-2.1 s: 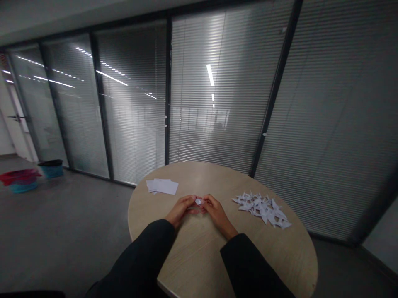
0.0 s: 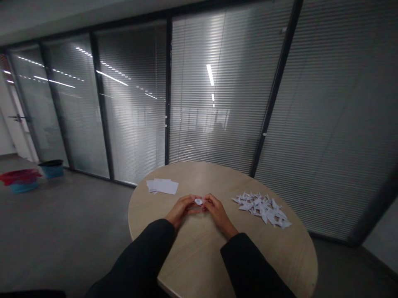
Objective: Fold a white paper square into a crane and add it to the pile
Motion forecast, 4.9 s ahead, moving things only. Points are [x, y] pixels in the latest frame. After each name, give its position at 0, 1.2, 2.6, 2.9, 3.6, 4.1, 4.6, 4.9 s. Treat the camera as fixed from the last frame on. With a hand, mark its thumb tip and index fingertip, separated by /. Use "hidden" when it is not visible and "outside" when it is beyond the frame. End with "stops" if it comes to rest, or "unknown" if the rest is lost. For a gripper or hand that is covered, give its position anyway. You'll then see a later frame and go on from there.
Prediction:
right hand: [202, 200]/[203, 203] [200, 204]/[201, 206] [201, 201]/[201, 204] [202, 201]/[202, 203] [201, 203]/[201, 205] [200, 202]/[200, 205] [198, 202]/[201, 207] [196, 204]/[200, 212]

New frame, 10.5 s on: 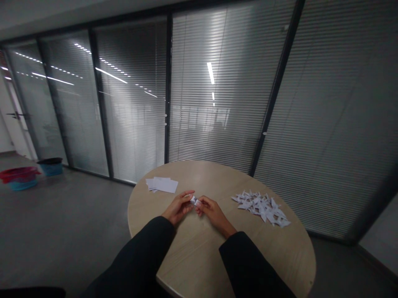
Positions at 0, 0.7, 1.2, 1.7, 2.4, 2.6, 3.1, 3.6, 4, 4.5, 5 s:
right hand: [197, 203]/[196, 206] [196, 204]/[195, 207] [196, 204]/[195, 208] [194, 205]/[194, 208] [196, 204]/[195, 207] [196, 204]/[195, 207] [196, 204]/[196, 208] [197, 202]/[197, 208] [197, 201]/[198, 208] [202, 198]/[202, 204] [205, 197]/[206, 204]

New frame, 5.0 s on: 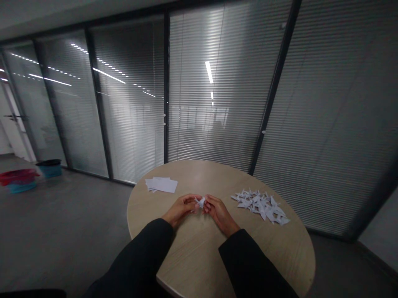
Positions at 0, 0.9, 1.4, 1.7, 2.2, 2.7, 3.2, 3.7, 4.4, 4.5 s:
white folded paper crane: [201, 202] [197, 208] stops
left hand: [200, 206]/[201, 199] [200, 206]/[197, 207] [200, 206]/[198, 207] [200, 206]/[198, 207] [200, 204]/[197, 205] [200, 204]/[197, 206] [199, 203]/[196, 205] stops
right hand: [204, 197]/[206, 203] [198, 203]/[196, 200] [198, 204]/[196, 200] [199, 203]/[197, 202] [199, 202]/[197, 202] [200, 203]/[198, 204] [201, 203]/[198, 204] [200, 201]/[197, 203] stops

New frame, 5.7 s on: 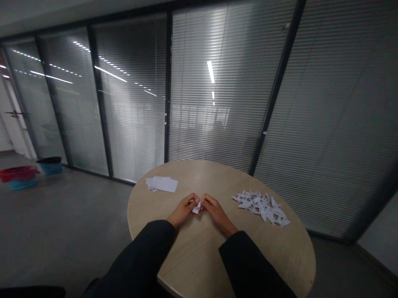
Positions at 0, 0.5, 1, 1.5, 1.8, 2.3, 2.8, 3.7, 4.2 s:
white folded paper crane: [197, 208] [197, 207] [197, 209] [199, 207] [198, 208] [198, 208] [197, 208] [201, 203] [203, 202]
left hand: [201, 200]/[198, 205] [201, 199]/[198, 204] [201, 199]/[200, 208] [203, 208]/[203, 208] [203, 208]/[201, 207] [204, 212]/[202, 207] [203, 215]/[202, 205] [202, 208]/[197, 203] [203, 206]/[201, 209]

